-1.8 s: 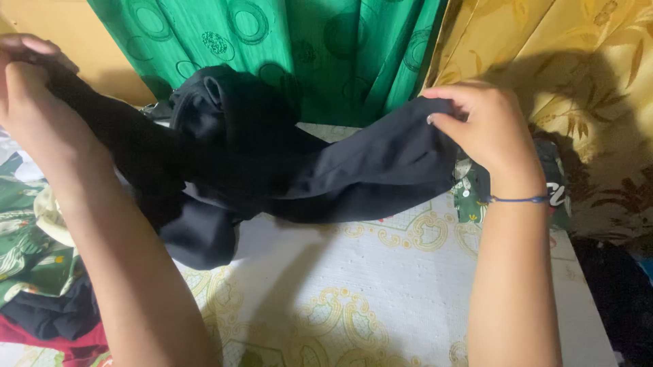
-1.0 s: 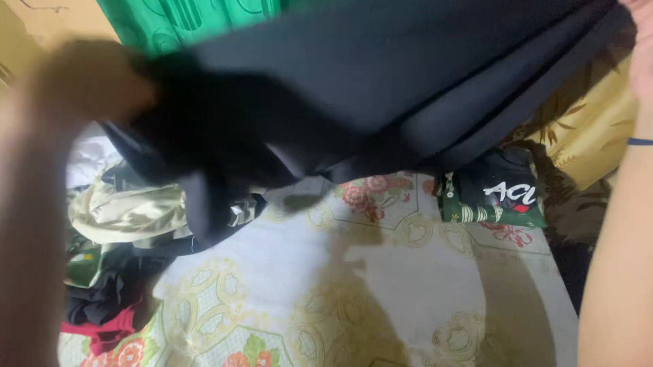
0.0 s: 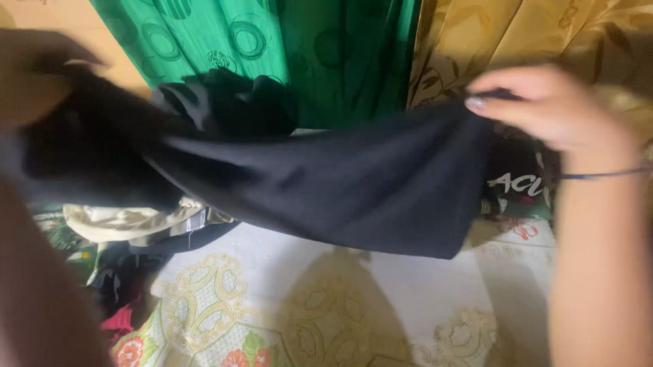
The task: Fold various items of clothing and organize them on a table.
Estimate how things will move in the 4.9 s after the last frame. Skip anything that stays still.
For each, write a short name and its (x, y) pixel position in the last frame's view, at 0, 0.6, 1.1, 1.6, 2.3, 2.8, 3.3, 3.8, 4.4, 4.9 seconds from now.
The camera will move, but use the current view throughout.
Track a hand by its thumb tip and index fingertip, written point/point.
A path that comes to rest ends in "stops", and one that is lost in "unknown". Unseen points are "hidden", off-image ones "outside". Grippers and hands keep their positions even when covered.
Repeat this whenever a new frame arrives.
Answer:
black trousers: (276, 178) (269, 166) (291, 184) (281, 188) (261, 162) (259, 163) (258, 158) (261, 155) (254, 157) (254, 157)
left hand: (60, 79)/(91, 56) (332, 156)/(330, 144) (318, 159)/(313, 160) (319, 155)/(310, 162) (351, 166)/(353, 160) (345, 149)/(344, 144) (341, 128)/(340, 131) (353, 138)/(351, 129) (347, 148)/(339, 145) (352, 145)/(343, 138)
right hand: (476, 110)/(469, 97) (389, 156)/(395, 141) (358, 175)/(360, 159) (393, 154)/(400, 152) (365, 177)/(367, 168) (367, 164)/(371, 152) (382, 154)/(387, 144) (375, 157)/(378, 145) (369, 159)/(364, 148) (360, 164)/(358, 152)

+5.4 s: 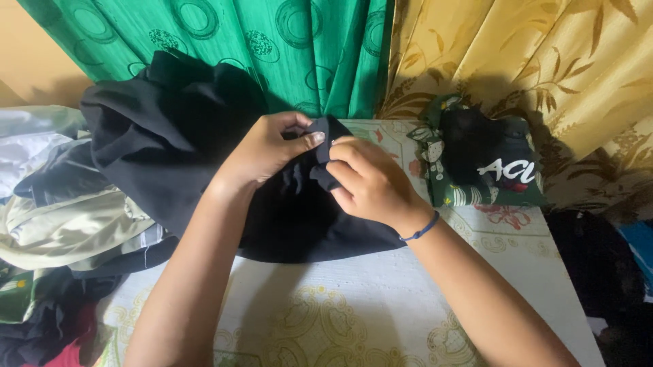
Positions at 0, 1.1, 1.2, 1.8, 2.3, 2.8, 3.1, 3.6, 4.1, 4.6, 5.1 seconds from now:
black trousers: (209, 168) (223, 175) (222, 175) (222, 175) (251, 202) (299, 152) (232, 180) (224, 187) (239, 189) (248, 179) (250, 192)
left hand: (322, 136)/(320, 136) (333, 128)/(331, 121) (335, 127)/(330, 124) (335, 134)/(336, 125) (172, 141)/(174, 117) (148, 194)/(133, 162) (177, 116)/(134, 96) (149, 121)/(127, 114) (215, 102)/(208, 91) (168, 91)/(170, 96) (209, 158)/(212, 121)
right hand: (338, 181)/(334, 165) (347, 137)/(345, 125) (346, 140)/(345, 127) (349, 131)/(356, 133) (397, 114)/(399, 97) (551, 6)/outside (307, 104)/(301, 109) (253, 170)/(256, 167) (262, 149)/(258, 157) (315, 117)/(304, 115) (296, 104)/(292, 99)

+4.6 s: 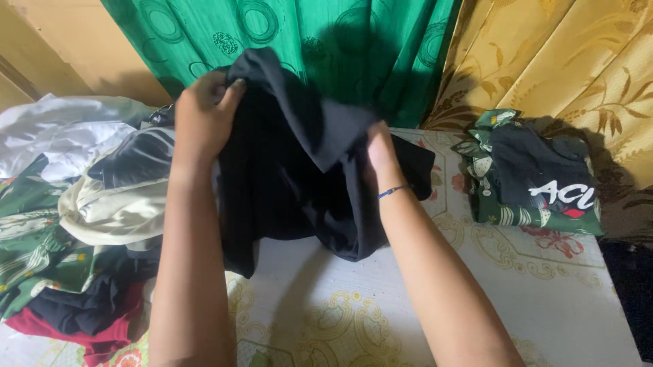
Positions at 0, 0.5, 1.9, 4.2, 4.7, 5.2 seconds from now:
black trousers: (296, 173) (302, 184) (306, 186) hidden (311, 214) (305, 194)
left hand: (242, 83)/(239, 88) (274, 147)/(280, 114) (299, 126)/(307, 102) unknown
right hand: (363, 119)/(351, 116) (351, 104)/(347, 99) (317, 120)/(315, 112) unknown

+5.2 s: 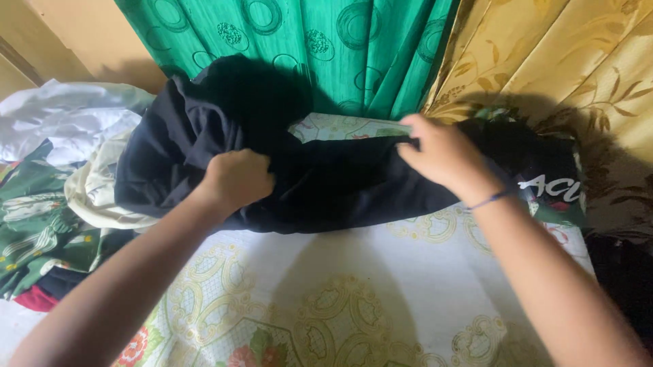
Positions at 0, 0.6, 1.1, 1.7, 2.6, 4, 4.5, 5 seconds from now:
black trousers: (306, 183) (299, 186) (290, 184) (292, 193) (300, 196) (291, 195) (291, 190) (268, 198)
left hand: (267, 173)/(253, 176) (203, 138)/(167, 117) (113, 131)/(118, 139) (183, 102)/(182, 103) (191, 125)/(182, 120) (140, 74)/(147, 72) (106, 67)/(108, 63) (133, 120)/(118, 126)
right hand: (401, 148)/(406, 125) (335, 163)/(336, 151) (334, 167)/(333, 159) (334, 171)/(331, 162) (331, 175)/(329, 164) (328, 174)/(327, 163) (329, 175)/(326, 164) (260, 180)/(264, 170)

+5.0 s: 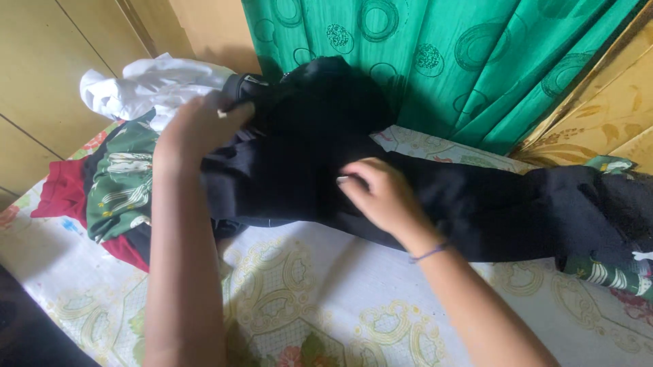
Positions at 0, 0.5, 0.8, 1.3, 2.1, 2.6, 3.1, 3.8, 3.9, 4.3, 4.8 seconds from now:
black trousers: (342, 199) (373, 198) (374, 198) (380, 190) (411, 190) (410, 195) (381, 201) (405, 199) (413, 200) (413, 202) (392, 202)
left hand: (241, 99)/(225, 102) (249, 137)/(234, 110) (249, 143)/(232, 82) (230, 117)/(240, 106) (240, 118)/(232, 121) (242, 155)/(228, 152) (258, 127)/(248, 112) (380, 226)/(365, 211) (381, 225)/(363, 210) (395, 195)/(378, 194) (412, 166)/(407, 160)
right hand: (345, 180)/(350, 171) (288, 246)/(286, 227) (290, 270)/(274, 248) (292, 251)/(287, 240) (342, 133)/(336, 133) (334, 163)/(349, 125) (419, 211)/(415, 197) (585, 228)/(599, 219) (594, 240)/(606, 239) (585, 218)/(601, 196) (594, 188)/(604, 202)

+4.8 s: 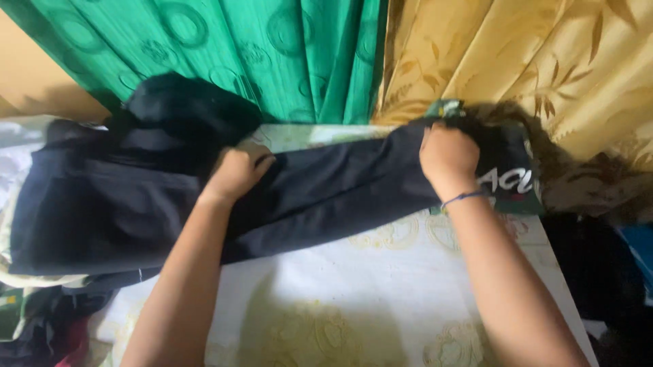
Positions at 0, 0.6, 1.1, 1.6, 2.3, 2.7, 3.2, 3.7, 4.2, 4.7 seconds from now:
black trousers: (260, 204) (271, 199) (264, 176) (256, 181) (247, 200) (246, 201) (241, 189) (200, 193) stops
left hand: (274, 160)/(269, 155) (278, 152)/(274, 148) (322, 208)/(306, 205) (322, 191)/(312, 188) (198, 153)/(194, 137) (217, 147)/(208, 145) (193, 129)/(178, 124) (264, 172)/(254, 141) (265, 179)/(250, 164) (264, 183)/(252, 171)
right hand: (425, 131)/(437, 140) (455, 117)/(467, 125) (448, 174)/(466, 180) (446, 163)/(455, 151) (415, 165)/(421, 151) (375, 133)/(379, 132) (384, 123)/(393, 120) (290, 156)/(287, 151) (277, 176)/(274, 171) (280, 176)/(274, 172)

